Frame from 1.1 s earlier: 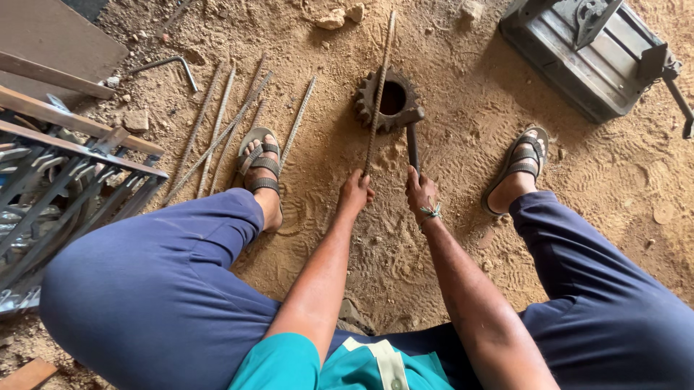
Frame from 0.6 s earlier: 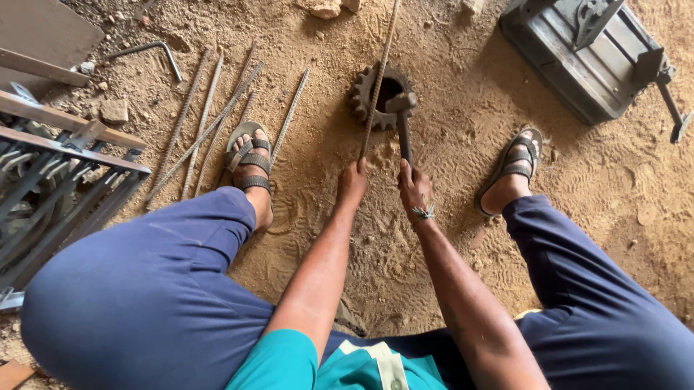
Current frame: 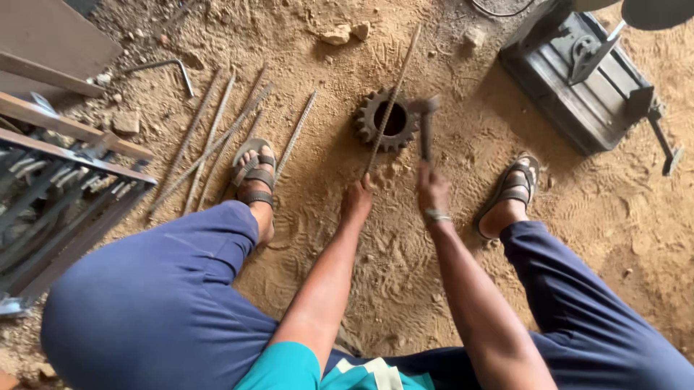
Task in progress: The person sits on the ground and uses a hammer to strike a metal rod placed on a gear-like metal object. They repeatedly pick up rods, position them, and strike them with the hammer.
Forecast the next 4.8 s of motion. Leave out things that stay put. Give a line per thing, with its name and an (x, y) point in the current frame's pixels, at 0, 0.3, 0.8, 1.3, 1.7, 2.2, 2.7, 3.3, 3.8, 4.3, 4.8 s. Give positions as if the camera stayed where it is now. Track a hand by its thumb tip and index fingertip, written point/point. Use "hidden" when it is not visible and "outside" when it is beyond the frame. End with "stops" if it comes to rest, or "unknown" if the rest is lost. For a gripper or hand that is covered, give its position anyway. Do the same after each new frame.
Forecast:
ribbed metal rod: (393, 102) (390, 103) (400, 106) (401, 114) (408, 117) (425, 146) (425, 142) (422, 136) (402, 128) (398, 114) (402, 102)
hammer with dark handle: (425, 132) (441, 142) (533, 137) (448, 136) (415, 157) (418, 159) (414, 159) (413, 161) (411, 157) (413, 161) (424, 139)
left hand: (365, 173)/(365, 189) (370, 173)/(369, 191) (364, 175)/(360, 186) (369, 180)/(362, 190) (386, 169)/(394, 184) (418, 160)/(430, 170) (421, 160)/(424, 172) (426, 171)/(420, 183) (399, 176)/(394, 185) (382, 191)/(378, 186) (376, 178)/(375, 189)
right hand: (420, 164)/(416, 175) (435, 174)/(426, 192) (476, 158)/(456, 166) (433, 169)/(423, 186) (414, 180)/(405, 200) (414, 181)/(406, 198) (412, 184)/(411, 194) (412, 186)/(410, 193) (410, 185)/(405, 196) (412, 187)/(407, 201) (424, 173)/(415, 184)

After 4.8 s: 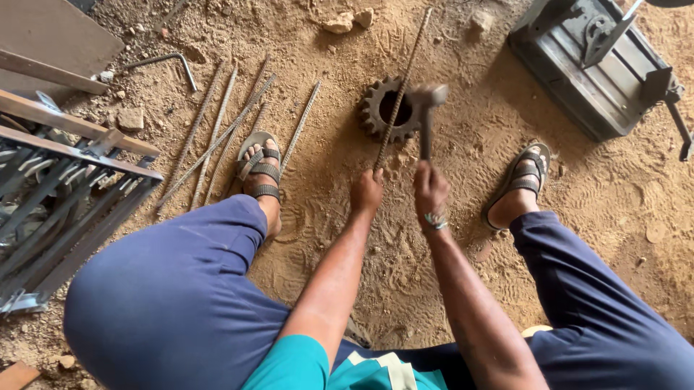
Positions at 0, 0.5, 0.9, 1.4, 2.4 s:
ribbed metal rod: (402, 91) (404, 86) (400, 93) (404, 113) (411, 110)
hammer with dark handle: (425, 128) (429, 121) (421, 142) (413, 147) (414, 154)
left hand: (378, 170)/(377, 181) (377, 166)/(370, 172) (380, 165)/(377, 170) (401, 141)/(405, 156) (407, 133)/(419, 138)
right hand: (426, 163)/(418, 174) (424, 154)/(426, 157) (423, 166)/(418, 186) (414, 171)/(414, 190) (411, 176)/(410, 195)

